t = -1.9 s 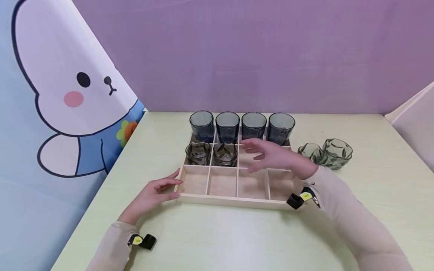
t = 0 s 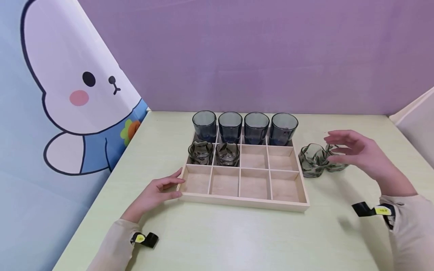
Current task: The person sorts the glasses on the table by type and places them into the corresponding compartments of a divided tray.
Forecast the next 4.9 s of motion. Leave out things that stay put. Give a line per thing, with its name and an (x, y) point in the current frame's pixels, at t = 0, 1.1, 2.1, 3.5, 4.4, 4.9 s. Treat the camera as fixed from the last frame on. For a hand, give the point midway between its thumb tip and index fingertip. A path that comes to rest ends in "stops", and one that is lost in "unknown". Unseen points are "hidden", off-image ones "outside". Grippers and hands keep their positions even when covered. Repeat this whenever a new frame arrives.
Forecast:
short faceted smoky glass: (339, 156) (340, 155) (341, 155) (348, 144) (330, 142) (311, 145)
right hand: (328, 147) (337, 148) (338, 149) (351, 136) (332, 134) (312, 137)

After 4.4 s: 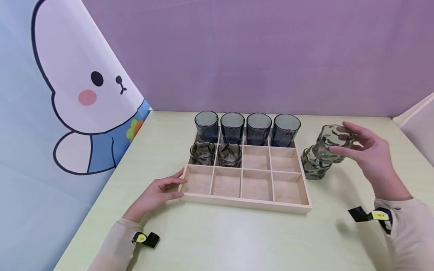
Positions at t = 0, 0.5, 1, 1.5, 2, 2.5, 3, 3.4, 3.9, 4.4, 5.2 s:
short faceted smoky glass: (334, 144) (314, 147) (295, 151) (276, 154) (262, 154) (256, 154) stops
right hand: (336, 136) (315, 138) (294, 142) (276, 147) (262, 146) (257, 143) (254, 150) (255, 154) (261, 154) (277, 151) (305, 146)

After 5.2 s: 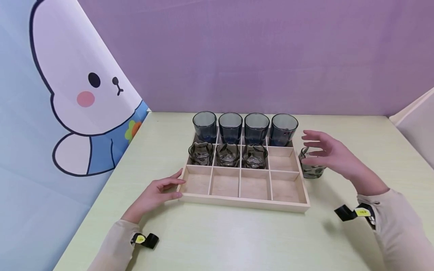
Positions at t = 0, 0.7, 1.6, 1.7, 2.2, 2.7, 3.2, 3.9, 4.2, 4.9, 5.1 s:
short faceted smoky glass: (313, 163) (313, 163) (313, 161) (313, 160) (313, 161) (313, 161) (315, 157) (316, 151) (315, 148) (308, 148) (305, 148)
right hand: (303, 145) (317, 146) (311, 156) (311, 156) (312, 156) (312, 156) (315, 151) (319, 144) (319, 142) (311, 143) (308, 143)

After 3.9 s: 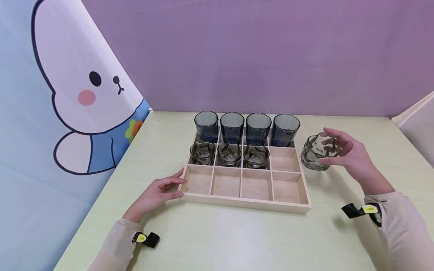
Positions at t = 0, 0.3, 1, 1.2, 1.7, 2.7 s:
short faceted smoky glass: (319, 152) (319, 149) (312, 148) (308, 149) (299, 150) (289, 155)
right hand: (321, 145) (321, 143) (313, 143) (310, 144) (300, 145) (288, 150)

